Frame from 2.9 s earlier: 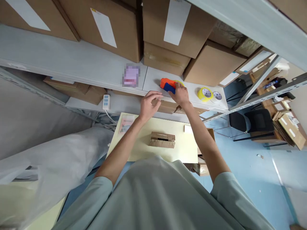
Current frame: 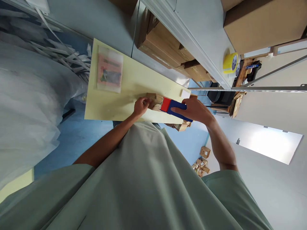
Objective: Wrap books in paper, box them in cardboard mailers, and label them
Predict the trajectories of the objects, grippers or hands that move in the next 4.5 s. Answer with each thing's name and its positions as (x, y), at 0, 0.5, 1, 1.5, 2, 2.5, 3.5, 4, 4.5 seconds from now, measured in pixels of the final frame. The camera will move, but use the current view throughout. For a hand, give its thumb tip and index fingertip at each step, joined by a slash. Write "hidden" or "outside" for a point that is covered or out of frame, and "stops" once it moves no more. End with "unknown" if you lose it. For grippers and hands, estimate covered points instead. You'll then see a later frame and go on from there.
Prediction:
orange and blue tape dispenser: (175, 109) (174, 109) (174, 110) (173, 112) (184, 111) (173, 110) (184, 112) (181, 112) (180, 113)
small cardboard mailer box: (155, 102) (157, 102) (158, 102) (159, 103) (163, 105) (161, 106) (164, 105) (164, 105) (166, 106)
left hand: (150, 101)/(148, 102) (155, 109)/(152, 99) (155, 106)/(155, 98) (154, 106)/(159, 98) (153, 107)/(158, 98) (150, 106)/(154, 98) (155, 98)/(152, 98) (156, 99)/(153, 98) (158, 99)/(155, 99)
right hand: (171, 108)/(182, 112) (170, 110)/(182, 112) (171, 111)/(182, 113) (170, 112)/(182, 115) (181, 111)/(190, 115) (175, 111)/(179, 112) (188, 113)/(191, 117) (186, 114)/(186, 114) (185, 114)/(185, 115)

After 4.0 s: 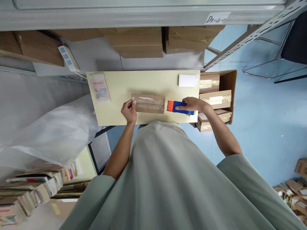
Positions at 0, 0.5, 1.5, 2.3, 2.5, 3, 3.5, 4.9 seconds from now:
orange and blue tape dispenser: (179, 107) (183, 108) (169, 101) outside outside outside stops
small cardboard mailer box: (149, 103) (151, 104) (138, 106) (138, 106) (138, 106) (140, 106) (140, 105) (141, 96)
left hand: (134, 100)/(134, 100) (136, 100)/(136, 100) (118, 102)/(117, 98) (48, 9)/outside (77, 54)/(75, 40) (130, 108)/(130, 111) (127, 105)/(129, 111) (122, 94)/(124, 91)
right hand: (174, 110)/(183, 109) (178, 110)/(187, 109) (165, 104)/(174, 103) outside outside (150, 104)/(156, 105) (153, 102)/(155, 107) unknown

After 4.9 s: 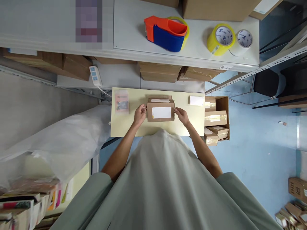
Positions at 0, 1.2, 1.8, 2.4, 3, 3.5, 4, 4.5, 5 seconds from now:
small cardboard mailer box: (161, 109) (160, 114) (161, 111) (153, 111) (153, 111) (158, 111) (162, 114) stops
pink item in translucent white wrap: (122, 102) (122, 102) (122, 102) (122, 102) (122, 101) (130, 97) (161, 102) (162, 109) (163, 110)
left hand: (146, 107)/(146, 105) (150, 122)/(144, 115) (150, 121)/(149, 120) (121, 108)/(118, 106) (125, 103)/(116, 102) (129, 102)/(124, 101) (155, 109)/(148, 106) (165, 115)/(161, 95) (152, 109)/(157, 108)

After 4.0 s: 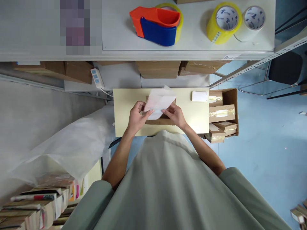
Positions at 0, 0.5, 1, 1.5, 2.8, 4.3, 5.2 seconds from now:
pink item in translucent white wrap: (159, 103) (159, 111) (162, 110) (160, 109) (159, 114) hidden hidden
left hand: (153, 110)/(146, 108) (163, 117)/(156, 96) (150, 110)/(155, 108) (149, 108)/(154, 103) (154, 112)/(153, 106) (151, 115)/(152, 112) (122, 60)/(126, 58)
right hand: (162, 110)/(161, 107) (172, 110)/(167, 108) (171, 111)/(167, 105) (171, 108)/(169, 106) (171, 113)/(174, 107) (175, 113)/(178, 114) (155, 35)/(164, 17)

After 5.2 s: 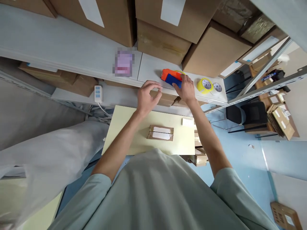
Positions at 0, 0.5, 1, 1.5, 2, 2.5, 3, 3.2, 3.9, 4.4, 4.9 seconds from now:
orange and blue tape dispenser: (173, 78) (171, 84) (164, 120) (161, 130) (166, 136) (163, 132) (164, 130) (161, 131) (162, 130) (171, 131) (175, 135)
left hand: (159, 90)/(161, 90) (142, 100)/(146, 98) (137, 114)/(141, 109) (141, 121)/(143, 125) (143, 128)/(144, 132) (144, 127)/(146, 130) (147, 130)/(148, 132) (150, 130)/(150, 132) (155, 137)/(154, 127) (157, 136)/(159, 129) (155, 136)/(155, 128)
right hand: (173, 82)/(179, 76) (165, 90)/(175, 83) (157, 129)/(165, 117) (154, 134)/(163, 127) (159, 136)/(171, 137) (157, 133)/(169, 133) (157, 131)/(169, 131) (153, 131)/(166, 132) (154, 130)/(167, 130) (165, 131)/(176, 131) (173, 134)/(178, 134)

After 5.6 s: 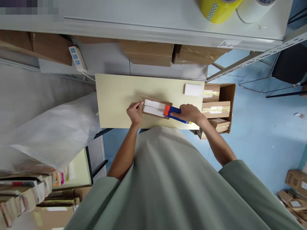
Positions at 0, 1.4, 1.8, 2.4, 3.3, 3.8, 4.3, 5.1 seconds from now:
orange and blue tape dispenser: (175, 113) (180, 110) (175, 110) (161, 120) (177, 140) (173, 137) (180, 122) (179, 119)
small cardboard mailer box: (156, 108) (160, 109) (154, 109) (140, 108) stops
left hand: (143, 101)/(144, 102) (146, 104)/(147, 109) (140, 110)/(141, 109) (129, 120)/(127, 112) (166, 146)/(166, 144) (161, 135)/(160, 134) (148, 120)/(148, 119) (144, 115)/(144, 117)
right hand: (171, 114)/(180, 116) (179, 109)/(181, 114) (173, 110)/(175, 113) (156, 122)/(161, 119) (174, 150)/(177, 137) (172, 142)/(177, 131) (176, 126)/(184, 118) (175, 123)/(183, 117)

